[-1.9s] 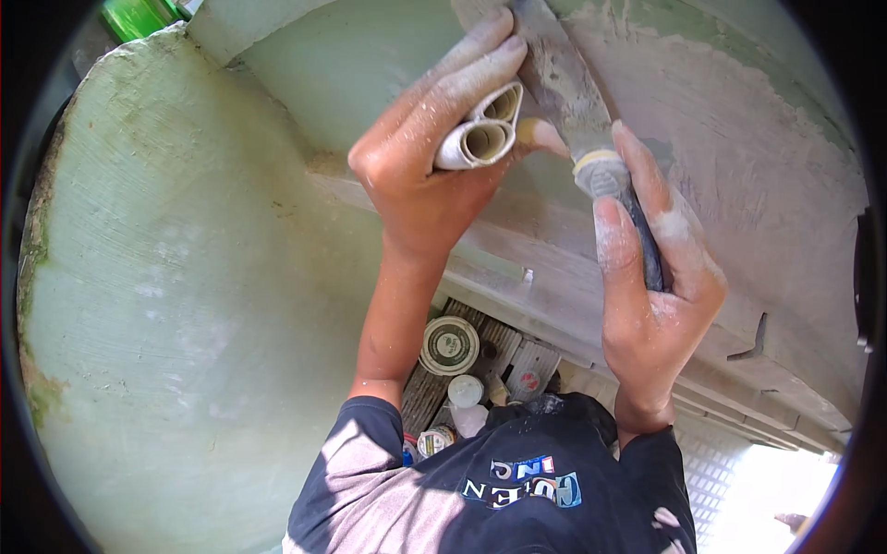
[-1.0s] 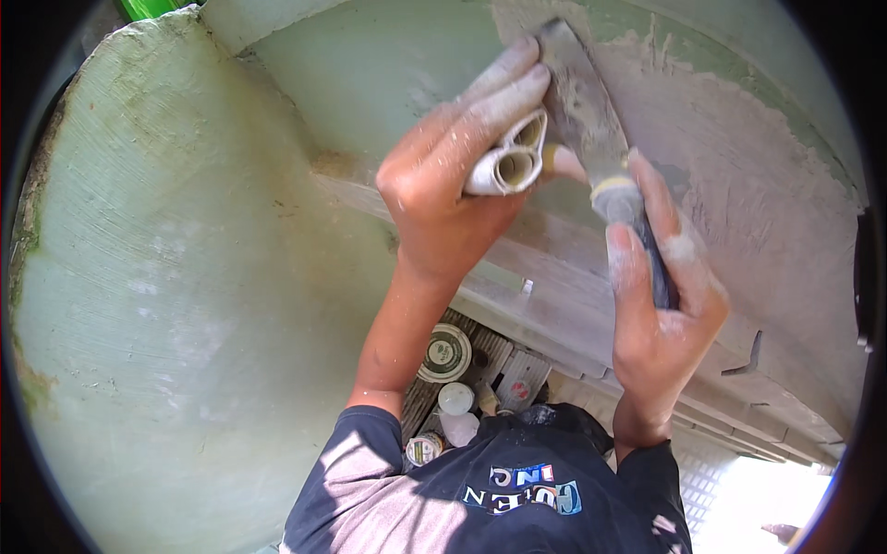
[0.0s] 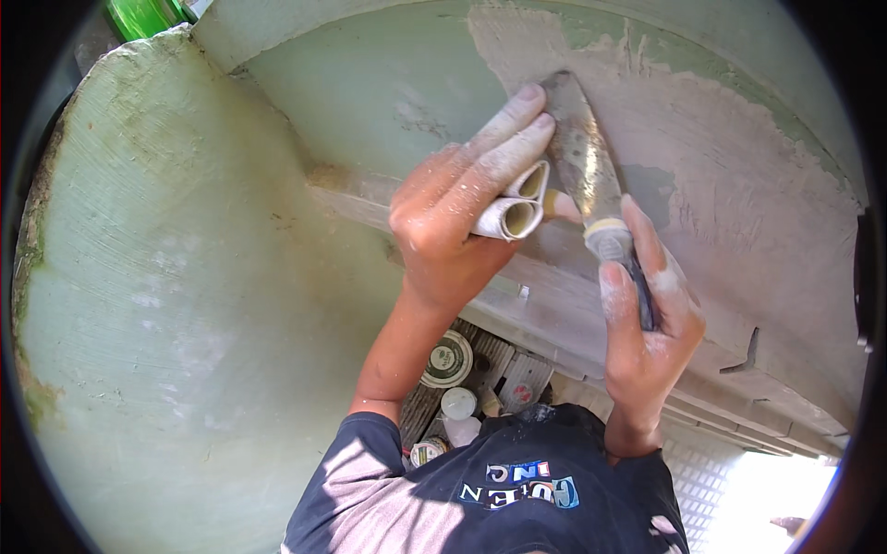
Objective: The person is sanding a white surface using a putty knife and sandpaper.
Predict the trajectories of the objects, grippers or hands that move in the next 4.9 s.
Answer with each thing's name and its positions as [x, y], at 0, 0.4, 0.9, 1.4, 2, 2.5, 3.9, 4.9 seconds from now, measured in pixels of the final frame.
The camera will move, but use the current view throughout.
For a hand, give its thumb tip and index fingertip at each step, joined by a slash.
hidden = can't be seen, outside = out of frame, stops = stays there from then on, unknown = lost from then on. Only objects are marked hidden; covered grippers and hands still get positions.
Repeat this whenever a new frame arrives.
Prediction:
metal putty knife with gray handle: [601, 208] [614, 195] [612, 162] [622, 185] [612, 188] [620, 172] [623, 175] [629, 165]
rolled sandpaper: [514, 205] [528, 196] [512, 159] [525, 188] [516, 187] [517, 166] [521, 169] [524, 153]
left hand: [560, 185]/[533, 108] [572, 180]/[552, 111] [566, 140]/[543, 72] [571, 150]/[547, 83] [576, 169]/[548, 102] [574, 163]/[549, 88] [583, 163]/[552, 85] [586, 159]/[557, 74]
right hand: [604, 261]/[620, 200] [617, 252]/[632, 191] [625, 232]/[637, 166] [634, 238]/[646, 169] [621, 250]/[633, 189] [626, 245]/[639, 181] [627, 261]/[641, 196] [639, 235]/[655, 168]

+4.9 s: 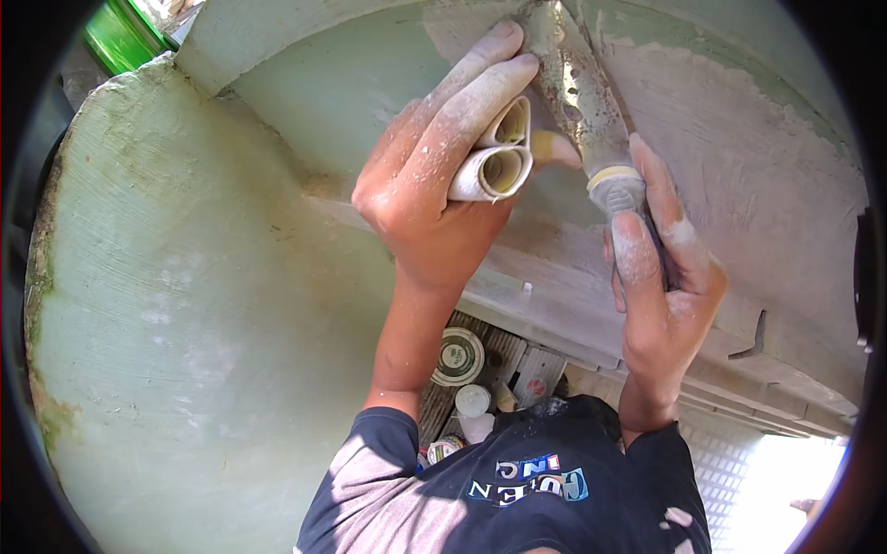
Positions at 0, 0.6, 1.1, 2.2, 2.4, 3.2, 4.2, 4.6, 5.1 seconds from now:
metal putty knife with gray handle: [607, 155] [616, 170] [610, 185] [618, 191] [612, 173] [612, 163] [623, 175] [628, 182] [623, 197]
rolled sandpaper: [495, 155] [508, 175] [505, 197] [512, 201] [497, 186] [498, 168] [512, 173] [515, 180] [515, 196]
left hand: [561, 154]/[517, 72] [567, 160]/[535, 85] [568, 171]/[531, 99] [575, 174]/[535, 96] [572, 162]/[525, 79] [567, 156]/[515, 76] [585, 170]/[547, 90] [579, 171]/[549, 89] [571, 170]/[552, 99]
right hand: [623, 226]/[636, 155] [626, 240]/[639, 167] [621, 253]/[637, 176] [629, 252]/[640, 176] [631, 241]/[640, 165] [626, 224]/[635, 140] [634, 250]/[644, 175] [641, 245]/[649, 170] [633, 241]/[643, 162]

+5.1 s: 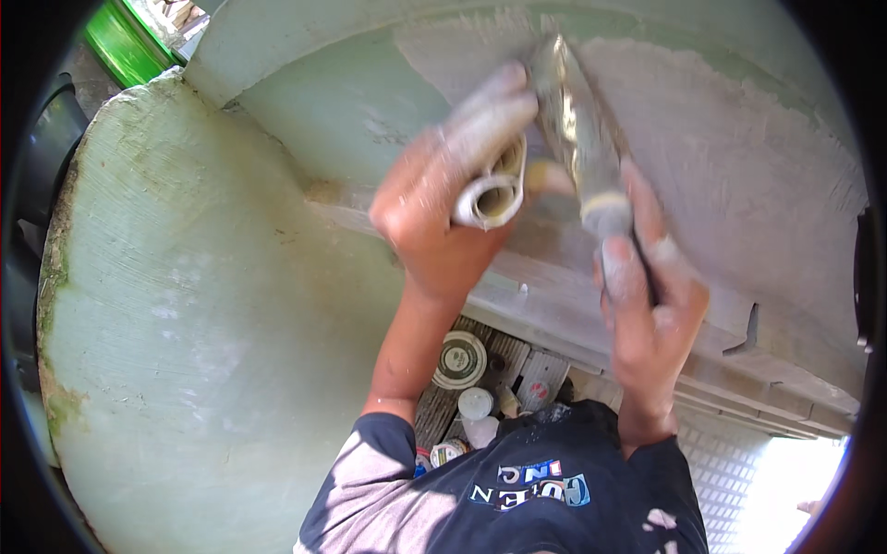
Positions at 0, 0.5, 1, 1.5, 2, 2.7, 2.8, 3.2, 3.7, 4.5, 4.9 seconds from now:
metal putty knife with gray handle: [599, 184] [601, 185] [603, 178] [609, 194] [615, 178] [619, 175] [620, 196] [618, 182] [621, 178] [603, 163] [587, 165]
rolled sandpaper: [492, 187] [494, 186] [488, 164] [502, 179] [495, 158] [500, 153] [517, 188] [504, 172] [511, 180] [490, 160] [475, 158]
left hand: [548, 161]/[520, 93] [554, 165]/[521, 97] [555, 164]/[517, 86] [559, 150]/[536, 93] [558, 135]/[535, 83] [562, 140]/[533, 77] [570, 159]/[543, 103] [573, 163]/[526, 98] [570, 157]/[533, 97] [550, 154]/[514, 91] [535, 153]/[495, 95]
right hand: [609, 226]/[619, 150] [615, 227]/[624, 151] [614, 235]/[624, 160] [614, 248]/[630, 170] [617, 270]/[640, 195] [626, 231]/[637, 155] [626, 222]/[636, 146] [622, 225]/[628, 146] [636, 233]/[636, 158] [615, 211]/[620, 129] [600, 238]/[605, 158]

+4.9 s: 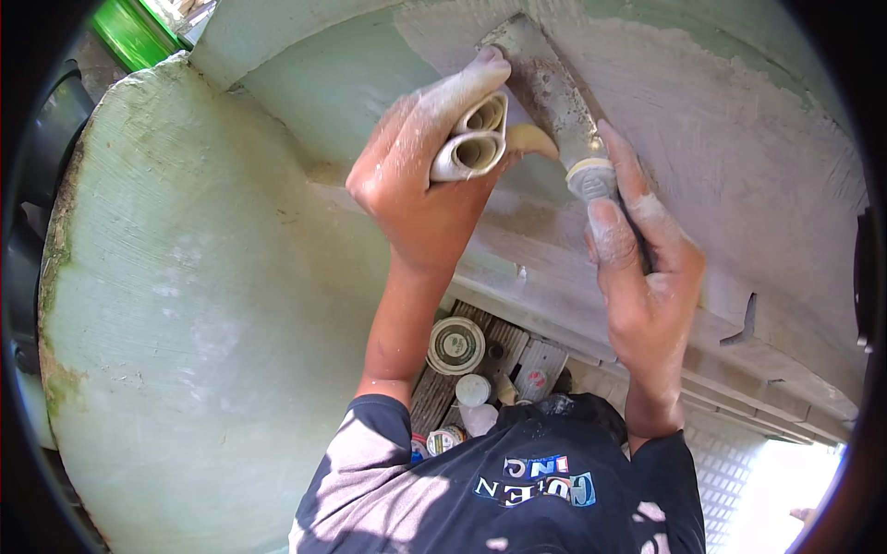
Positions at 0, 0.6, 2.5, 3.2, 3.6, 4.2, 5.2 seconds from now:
metal putty knife with gray handle: [582, 150] [578, 168] [673, 396] [688, 347] [686, 346] [687, 345] [689, 352]
rolled sandpaper: [471, 141] [473, 164] [721, 346] [450, 76] [427, 80] [577, 81] [647, 91]
left hand: [531, 138]/[491, 79] [541, 143]/[499, 90] [707, 328]/[767, 303] [360, 46]/[315, 64] [419, 85]/[379, 65] [607, 79]/[482, 0] [682, 86]/[561, 2]
right hand: [595, 221]/[601, 143] [589, 231]/[598, 159] [676, 408]/[674, 377] [702, 359]/[690, 343] stops

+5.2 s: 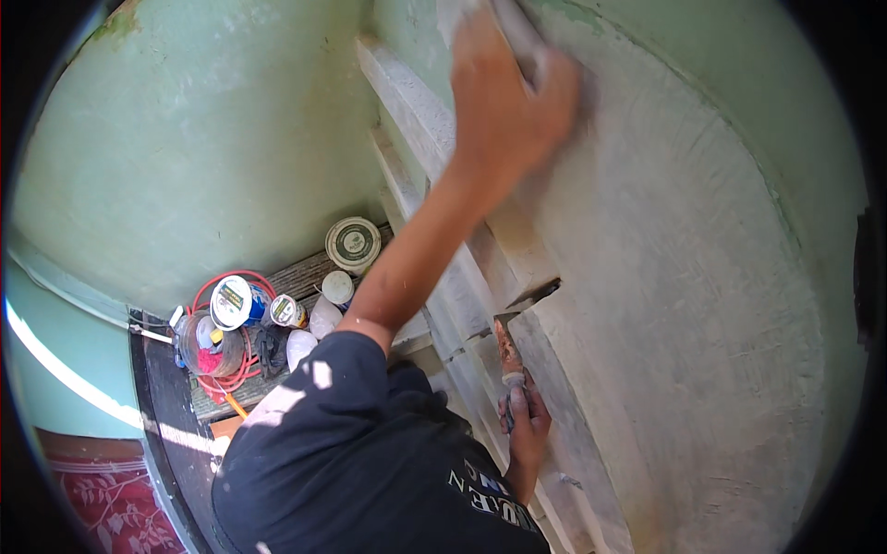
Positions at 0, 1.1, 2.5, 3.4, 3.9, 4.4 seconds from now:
rolled sandpaper: [516, 35] outside [477, 45] [452, 41] [469, 42] [505, 43]
left hand: [542, 39]/outside outside [467, 33]/[457, 11] [465, 56]/[445, 30] [499, 67]/[459, 17] [528, 64]/[479, 7]

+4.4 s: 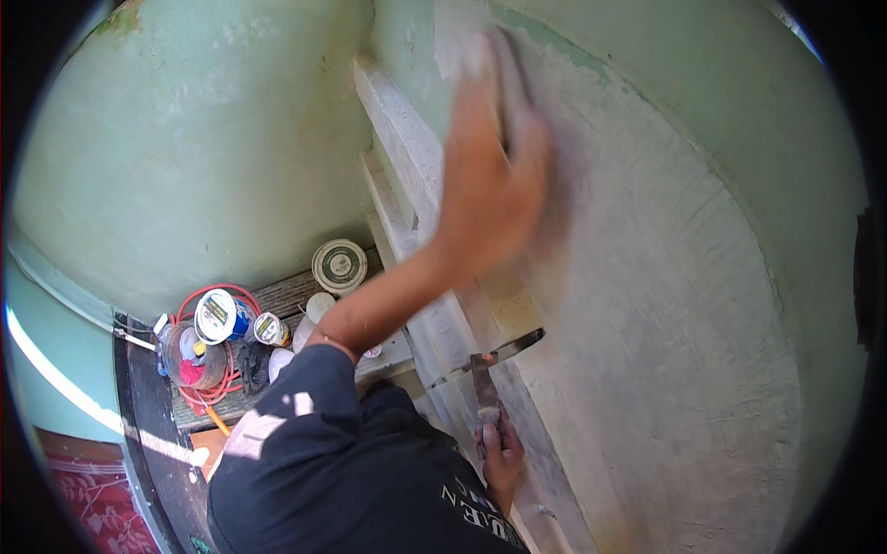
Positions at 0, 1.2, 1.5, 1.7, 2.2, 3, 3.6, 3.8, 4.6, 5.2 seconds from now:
metal putty knife with gray handle: [486, 406] [489, 404] [487, 405] [486, 400] [487, 404] [483, 402] [484, 401] [483, 401] [482, 397] [465, 392]
rolled sandpaper: [504, 80] [442, 32] [493, 61] [446, 32] [477, 55] [451, 19] [510, 63] [451, 10] [483, 51] [369, 111]
left hand: [526, 106]/[481, 39] [465, 19]/outside [509, 82]/[484, 35] [467, 36]/[454, 10] [485, 51]/[476, 20] [460, 41]/[446, 20] [512, 91]/[480, 20] [466, 40]/[439, 2] [481, 83]/[469, 23] [374, 125]/[356, 82]
right hand: [486, 427]/[496, 403] [487, 425]/[497, 400] [485, 425]/[496, 401] [484, 424]/[494, 399] [486, 426]/[494, 403] [481, 426]/[492, 403] [483, 424]/[496, 399] [481, 424]/[494, 400] [481, 420]/[492, 399] [465, 414]/[482, 394]

